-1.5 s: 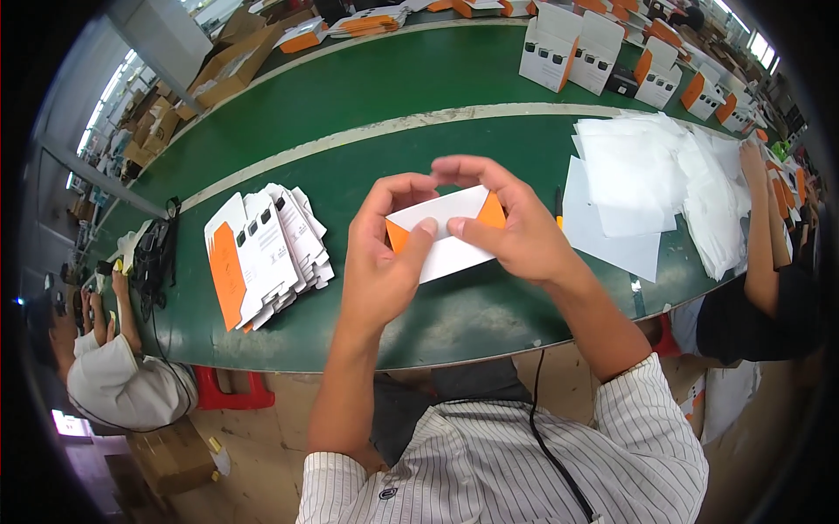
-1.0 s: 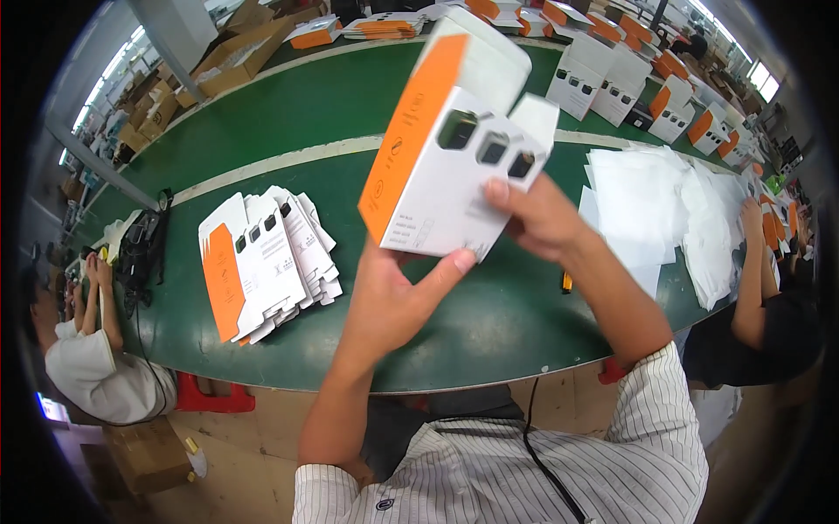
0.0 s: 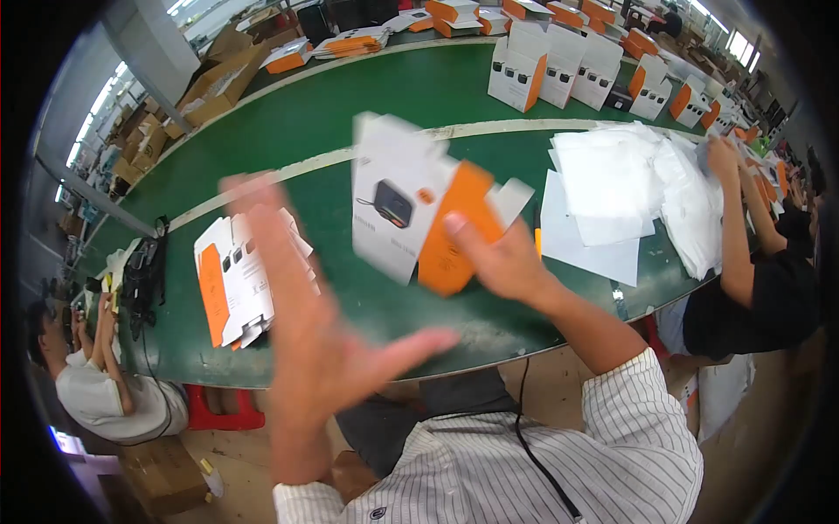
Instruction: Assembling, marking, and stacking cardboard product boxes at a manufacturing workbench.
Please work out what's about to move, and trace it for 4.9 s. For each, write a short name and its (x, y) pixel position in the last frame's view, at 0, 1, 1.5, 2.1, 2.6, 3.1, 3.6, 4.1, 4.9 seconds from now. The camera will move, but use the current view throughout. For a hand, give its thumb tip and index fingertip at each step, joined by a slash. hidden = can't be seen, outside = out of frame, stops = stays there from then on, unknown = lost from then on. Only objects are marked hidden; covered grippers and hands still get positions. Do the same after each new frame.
white and orange product box: (426, 207) (478, 225) (564, 234) (594, 240) (358, 126) (499, 63) (601, 72) stops
white and orange product box: (233, 282) (233, 282) (233, 282) (233, 282) (233, 282) (236, 274) (382, 214) (464, 175) (450, 225)
left hand: (455, 321)/(284, 165) (407, 243)/(370, 206) (401, 259)/(397, 219) (447, 295)/(435, 245) (402, 281)/(327, 212) (264, 344)/(250, 297) (406, 247)/(456, 164) (472, 261)/(426, 138) (442, 298)/(411, 195)
right hand: (452, 222)/(439, 197) (457, 231)/(459, 173) (466, 223)/(443, 192) (453, 269)/(433, 216) (403, 162)/(396, 138) (505, 103)/(537, 86) (425, 270)/(408, 210) (473, 228)/(451, 202) (497, 211)/(472, 206)

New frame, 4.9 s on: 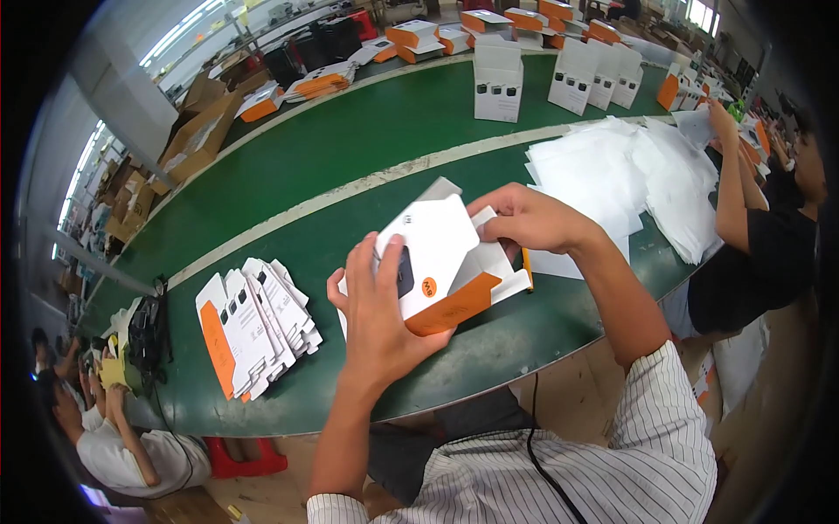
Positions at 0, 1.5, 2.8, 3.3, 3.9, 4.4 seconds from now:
white and orange product box: (439, 262) (457, 281) (470, 98) (531, 90) stops
white and orange product box: (233, 334) (233, 334) (238, 324) (211, 303) (394, 246) (409, 271)
left hand: (442, 329)/(399, 240) (398, 293)/(383, 254) (303, 387)/(283, 343) (195, 344)/(194, 307) (453, 306)/(355, 203) (442, 334)/(435, 234)
right hand: (481, 243)/(459, 240) (432, 291)/(402, 262) (479, 136)/(497, 101) (409, 308)/(390, 221) (431, 268)/(394, 253) (480, 253)/(431, 226)

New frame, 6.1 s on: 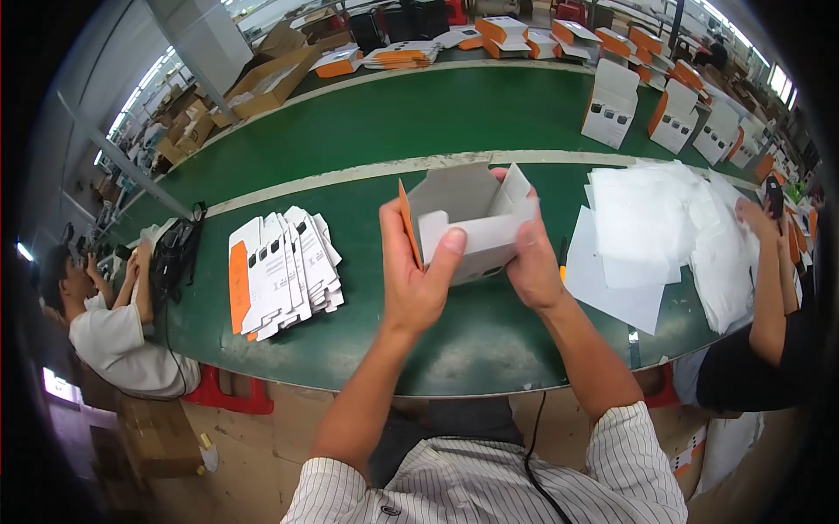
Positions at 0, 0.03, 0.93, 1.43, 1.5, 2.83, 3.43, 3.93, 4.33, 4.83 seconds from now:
white and orange product box: (465, 223) (462, 226) (451, 274) (458, 258) (399, 207) (641, 112) stops
white and orange product box: (262, 275) (262, 275) (262, 275) (262, 275) (262, 275) (284, 245) (488, 208) (489, 258) (486, 277) (480, 242)
left hand: (462, 241)/(426, 200) (449, 231)/(422, 203) (433, 276)/(456, 259) (460, 296)/(439, 219) (409, 249)/(363, 192) (281, 273)/(296, 249) (491, 283)/(438, 167) (472, 334)/(447, 230) (444, 338)/(432, 244) (458, 251)/(439, 218)
right hand: (498, 228)/(496, 174) (502, 220)/(492, 174) (512, 280)/(478, 248) (528, 212)/(505, 164) (520, 207)/(508, 171) (424, 266)/(392, 214) (502, 276)/(482, 232) (533, 286)/(501, 256) (511, 275)/(481, 231) (504, 243)/(496, 209)

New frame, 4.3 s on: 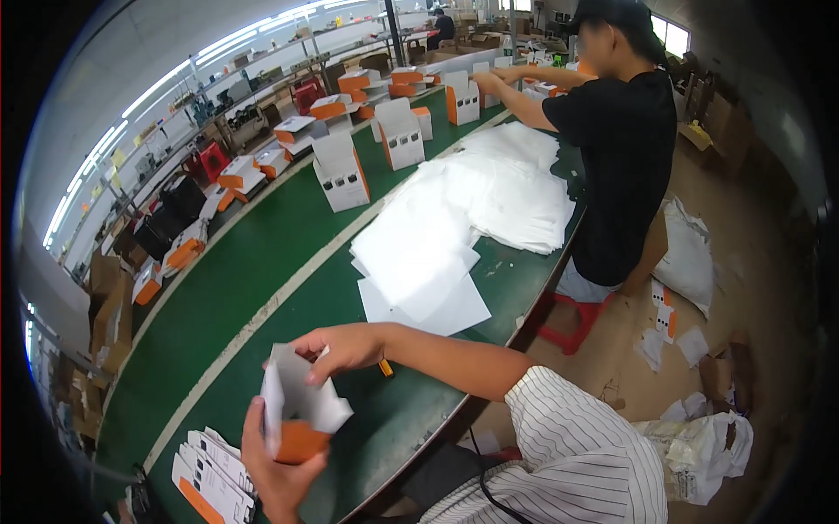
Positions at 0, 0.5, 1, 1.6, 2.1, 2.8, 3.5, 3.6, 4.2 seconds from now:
white and orange product box: (302, 403) (263, 392) (256, 388) (275, 393) (162, 370) (261, 237) (285, 226) stops
white and orange product box: (207, 485) (207, 485) (207, 485) (207, 485) (207, 485) (203, 495) (230, 453) (228, 396) (258, 370)
left hand: (325, 459)/(258, 407) (267, 403)/(244, 389) (255, 414)/(258, 403) (283, 392)/(266, 372) (192, 415)/(177, 403) outside/(226, 500) (246, 480)/(233, 458) (257, 439)/(196, 404) (308, 406)/(249, 382)
right hand: (314, 390)/(279, 374) (288, 375)/(271, 354) (292, 344)/(265, 346) (302, 389)/(270, 370) (297, 339)/(288, 316) (274, 246)/(276, 220) (293, 446)/(239, 414) (276, 420)/(256, 404) (309, 325)/(281, 315)

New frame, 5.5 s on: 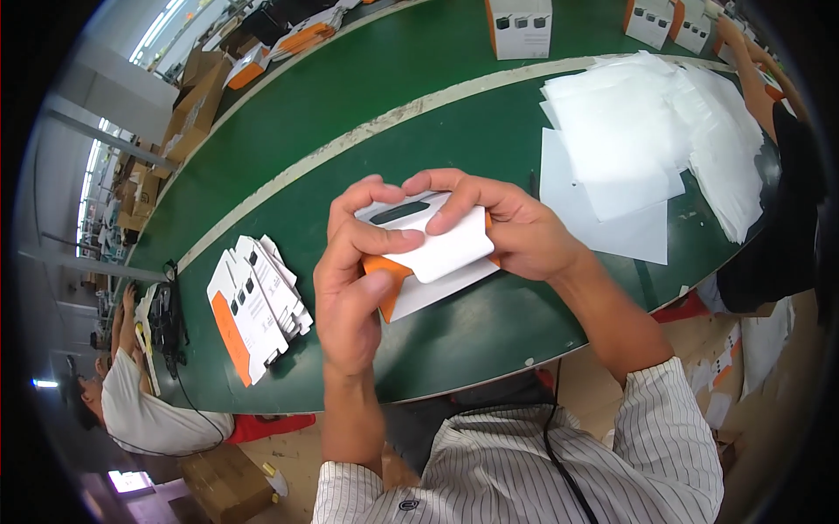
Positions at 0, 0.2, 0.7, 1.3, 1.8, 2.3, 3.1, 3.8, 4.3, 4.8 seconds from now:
white and orange product box: (426, 252) (417, 275) (441, 250) (411, 9) (482, 15) stops
white and orange product box: (245, 314) (245, 314) (245, 314) (245, 303) (188, 341) (370, 245) (457, 232) (417, 220) (419, 246) (384, 252)
left hand: (387, 286)/(407, 247) (401, 297)/(399, 270) (427, 300)/(401, 214) (278, 355)/(213, 305) (240, 327)/(228, 312) (452, 272)/(284, 197) (450, 307)/(417, 190) (373, 254)/(324, 208) (421, 266)/(372, 213) (341, 282)/(293, 238)
right hand: (469, 237)/(432, 220) (485, 293)/(404, 234) (512, 170)/(445, 134) (424, 32)/outside (443, 139)/(421, 69) (467, 207)/(443, 185) (484, 232)/(448, 188) (434, 239)/(417, 160) (456, 225)/(461, 147) (452, 227)/(412, 187)

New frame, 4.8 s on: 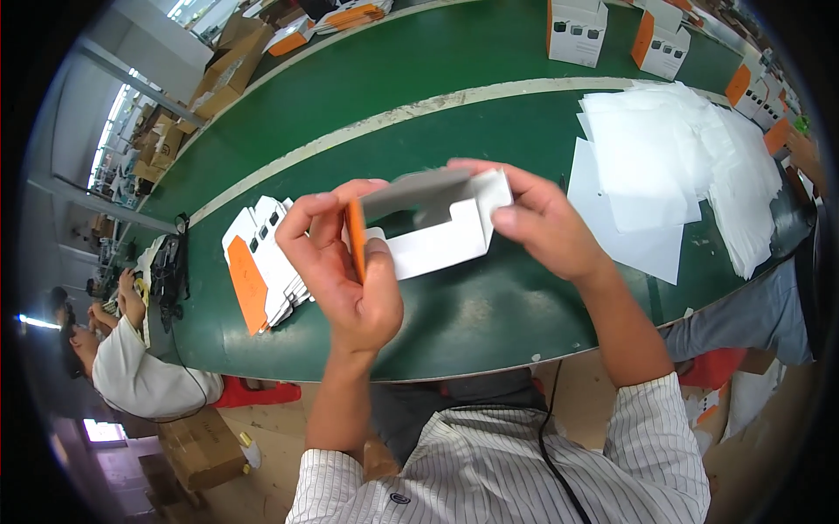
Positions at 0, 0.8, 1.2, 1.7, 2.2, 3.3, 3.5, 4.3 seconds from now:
white and orange product box: (426, 223) (446, 236) (443, 246) (455, 237) (454, 251) (479, 7) (533, 24) (453, 30)
white and orange product box: (260, 266) (260, 266) (260, 266) (260, 266) (260, 266) (260, 266) (272, 254) (439, 211)
left hand: (374, 247)/(338, 193) (421, 239)/(428, 216) (409, 251)/(449, 239) (451, 240)/(447, 167) (450, 299)/(444, 218) (324, 323)/(254, 241) (315, 325)/(280, 272) (495, 279)/(380, 165)
right hand: (491, 211)/(457, 168) (471, 219)/(457, 176) (508, 250)/(453, 177) (467, 225)/(456, 175) (475, 223)/(448, 185) (500, 42)/(518, 4) (533, 52)/(555, 28) (523, 199)/(501, 179)

